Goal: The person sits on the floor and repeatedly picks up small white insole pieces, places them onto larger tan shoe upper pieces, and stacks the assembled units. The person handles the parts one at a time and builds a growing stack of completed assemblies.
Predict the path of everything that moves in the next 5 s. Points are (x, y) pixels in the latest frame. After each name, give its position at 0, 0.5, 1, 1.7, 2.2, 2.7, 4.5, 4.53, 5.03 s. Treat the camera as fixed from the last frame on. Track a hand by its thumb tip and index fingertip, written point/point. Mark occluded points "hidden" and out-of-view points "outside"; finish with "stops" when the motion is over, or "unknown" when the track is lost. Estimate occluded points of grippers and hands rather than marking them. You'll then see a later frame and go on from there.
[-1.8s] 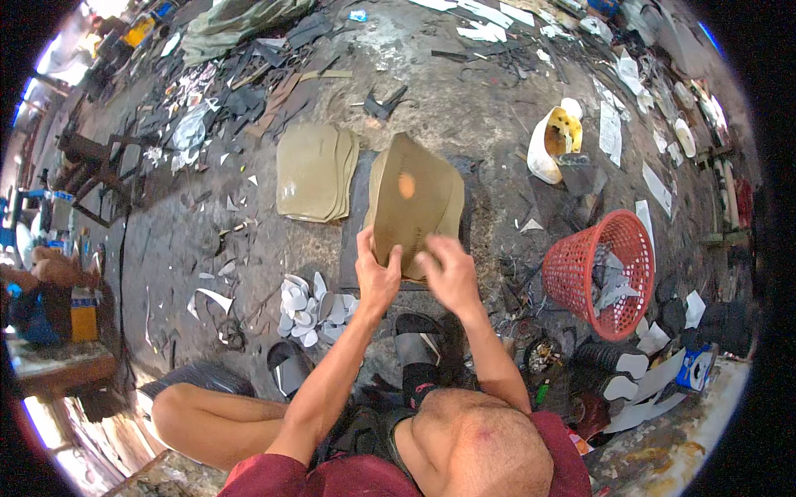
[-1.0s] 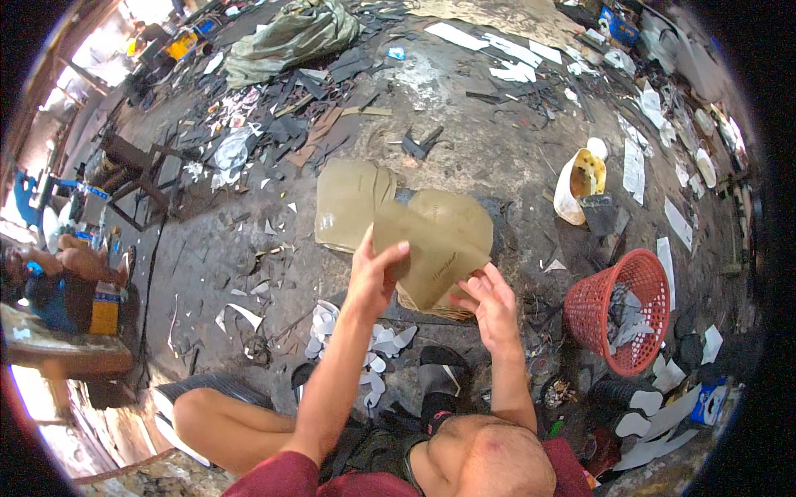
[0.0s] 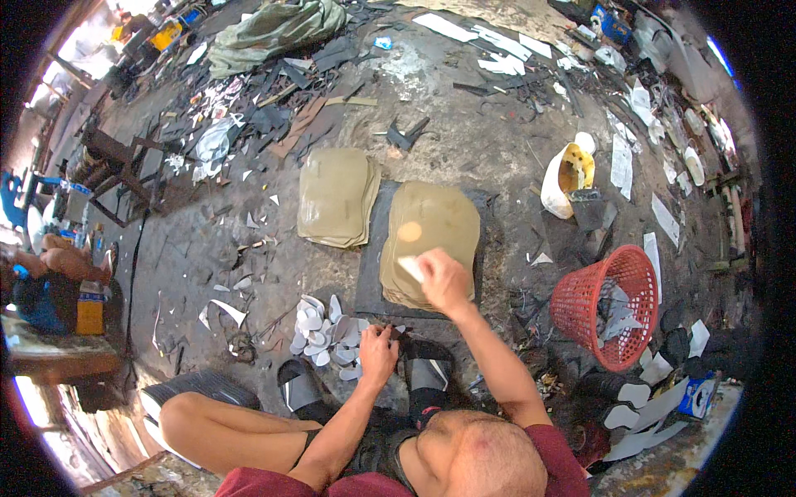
tan shoe upper sheet: (432, 236) (435, 250) (440, 257) (426, 227) (421, 233) (420, 240) (431, 250) stops
small white insole piece: hidden (371, 315) (428, 309) (429, 277) hidden hidden hidden hidden hidden
small white insole piece: hidden hidden hidden hidden hidden hidden (379, 337) (382, 339) (396, 332)
left hand: (396, 341)/(389, 327) (380, 314)/(371, 315) (423, 318)/(421, 313) (424, 293)/(424, 282) (422, 294)/(422, 284) (426, 312)/(418, 297) (374, 345)/(373, 331) (376, 347)/(374, 333) (384, 348)/(382, 339)
right hand: (420, 261)/(425, 259) (389, 323)/(403, 303) (473, 285)/(476, 276) (454, 272)/(453, 265) (443, 287)/(442, 279) (439, 295)/(440, 290) (456, 264)/(488, 239) (458, 267)/(492, 243) (401, 328)/(398, 320)

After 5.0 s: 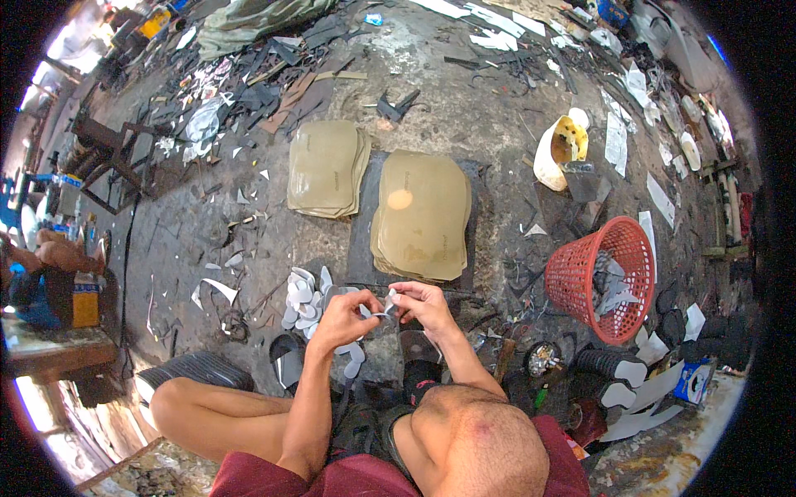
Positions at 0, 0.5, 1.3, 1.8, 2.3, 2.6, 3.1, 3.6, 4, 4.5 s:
tan shoe upper sheet: (422, 214) (422, 214) (442, 165) (410, 201) (410, 198) (409, 206) (430, 222) (414, 200) (327, 167) (328, 168)
small white insole piece: (388, 303) (373, 292) (424, 238) (420, 247) (416, 255) hidden hidden hidden hidden hidden
left hand: (376, 319)/(374, 310) (366, 304)/(366, 292) (419, 261)/(419, 251) (409, 270)/(413, 255) (417, 275)/(415, 261) (399, 273)/(395, 264) (413, 261)/(390, 238) (375, 218)/(335, 182) (315, 200)/(283, 192) (392, 304)/(390, 291)
right hand: (393, 299)/(390, 291) (391, 287)/(388, 291) (488, 217)/(484, 210) (438, 251)/(435, 238) (429, 250)/(428, 243) (427, 267)/(427, 260) (450, 245)/(449, 231) (441, 254)/(461, 217) (439, 263)/(442, 244) (437, 224)/(433, 212)

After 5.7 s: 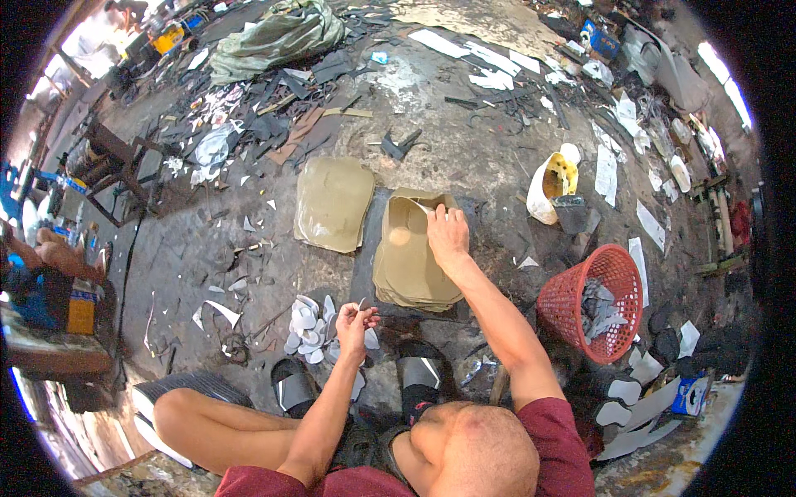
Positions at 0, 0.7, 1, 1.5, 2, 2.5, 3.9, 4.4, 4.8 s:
tan shoe upper sheet: (419, 248) (432, 314) (416, 273) (456, 224) (412, 239) (412, 238) (423, 262) (412, 315) (420, 250)
small white insole piece: (362, 304) (332, 288) (344, 284) (410, 269) hidden hidden hidden hidden hidden
left hand: (367, 310)/(360, 308) (336, 295)/(330, 291) (340, 296)/(338, 289) (404, 285)/(401, 273) (407, 295)/(408, 285) (415, 291)/(413, 281) (404, 299)/(391, 284) (361, 303)/(367, 285) (363, 348)/(365, 335)
right hand: (434, 226)/(437, 219) (477, 289)/(485, 278) (451, 225)/(457, 210) (490, 263)/(485, 262) (422, 291)/(423, 283) (427, 286)/(427, 274) (446, 286)/(438, 269) (445, 313)/(448, 288) (448, 283)/(472, 259)

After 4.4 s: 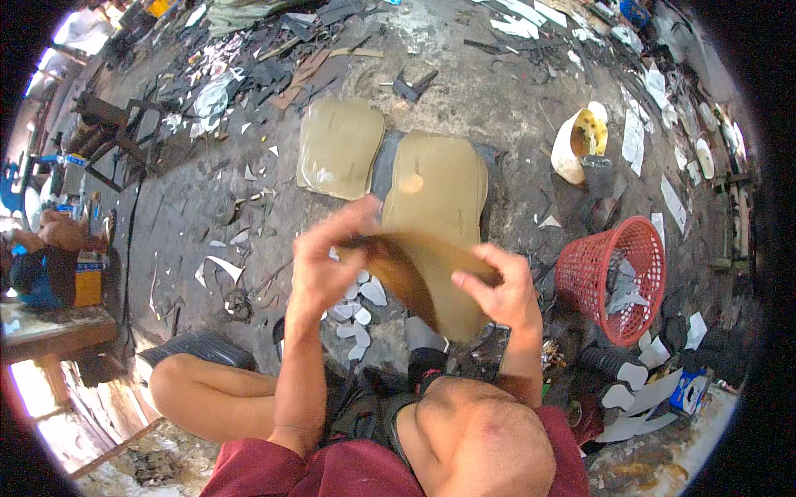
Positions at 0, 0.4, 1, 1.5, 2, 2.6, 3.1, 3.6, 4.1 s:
tan shoe upper sheet: (423, 273) (435, 199) (435, 199) (435, 199) (435, 199) (435, 199) (480, 150) (425, 186) (427, 188)
small white insole piece: hidden (376, 291) (412, 298) (409, 271) (373, 250) (374, 247) (433, 220) hidden hidden
left hand: (365, 258)/(373, 238) (370, 304)/(372, 289) (403, 310)/(404, 293) (401, 293)/(403, 278) (375, 272)/(367, 257) (374, 262)/(364, 255) (431, 243)/(430, 230) (423, 251)/(427, 237) (427, 252)/(429, 239)
right hand: (460, 273)/(464, 245) (464, 238)/(492, 213) (413, 289)/(411, 278) (424, 263)/(425, 253) (415, 286)/(407, 277) (378, 299)/(380, 291) (505, 207)/(502, 205) (450, 244)/(448, 228) (447, 241)/(444, 228)

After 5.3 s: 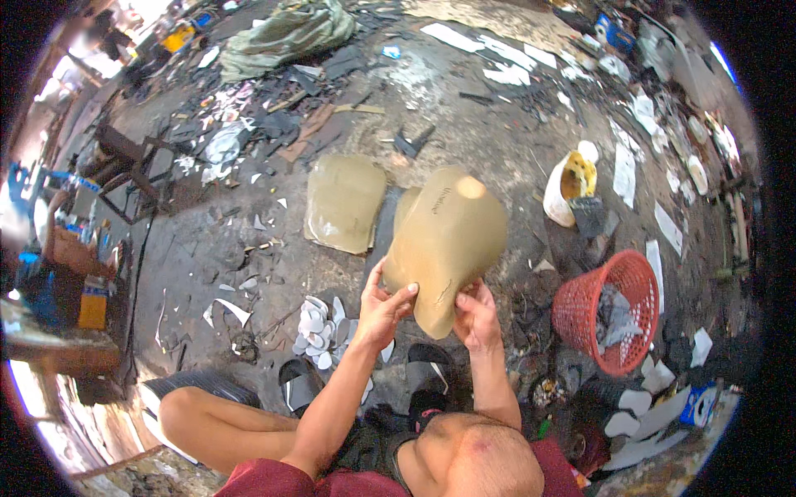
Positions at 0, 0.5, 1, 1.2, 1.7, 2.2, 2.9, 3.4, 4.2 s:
tan shoe upper sheet: (445, 245) (345, 203) stops
tan shoe upper sheet: hidden (433, 245) (433, 245) (435, 243) (587, 220) (442, 260) (419, 239) (423, 231) (419, 242)
small white insole piece: hidden hidden (390, 342) (383, 336) (386, 306) (433, 322) (428, 296) (425, 279) hidden
left hand: (410, 284)/(387, 255) (331, 233)/(303, 228) (396, 350)/(386, 329) (389, 341)/(386, 325) (379, 305)/(373, 296) (423, 342)/(424, 332) (419, 300)/(419, 289) (417, 296)/(423, 282) (416, 306)/(415, 294)
right hand: (455, 297)/(459, 259) (440, 299)/(443, 284) (421, 294)/(424, 291) (437, 273)/(437, 275) (534, 228)/(533, 223) (436, 322)/(443, 299) (426, 291)/(427, 281) (448, 275)/(451, 274) (433, 287)/(436, 285)

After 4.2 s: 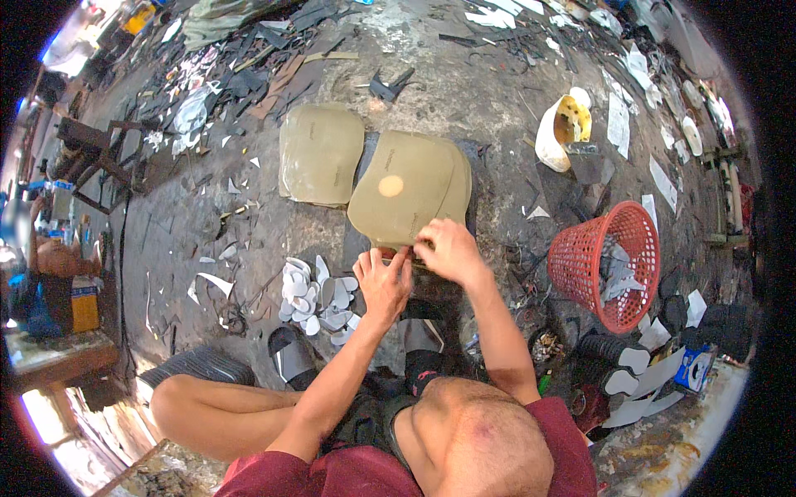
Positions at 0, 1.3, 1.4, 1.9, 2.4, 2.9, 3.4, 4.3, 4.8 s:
tan shoe upper sheet: (403, 190) (427, 206) (424, 203) (417, 198) (417, 198) (417, 198) (417, 198) (417, 198) (444, 161)
small white insole piece: hidden hidden hidden (347, 281) (362, 278) (379, 272) (369, 285) (376, 277) (422, 229)
left hand: (404, 259)/(402, 246) (337, 270)/(323, 255) (347, 281)/(333, 266) (352, 293)/(338, 286) (358, 290)/(346, 278) (337, 285)/(333, 271) (364, 298)/(365, 281) (370, 279)/(374, 272) (418, 250)/(415, 241)
right hand: (421, 238)/(424, 235) (449, 227)/(473, 200) (447, 217)/(478, 190) (356, 291)/(359, 271) (369, 276)/(365, 279) (390, 278)/(387, 275) (367, 279)/(371, 260) (374, 286)/(374, 270) (488, 193)/(480, 193)

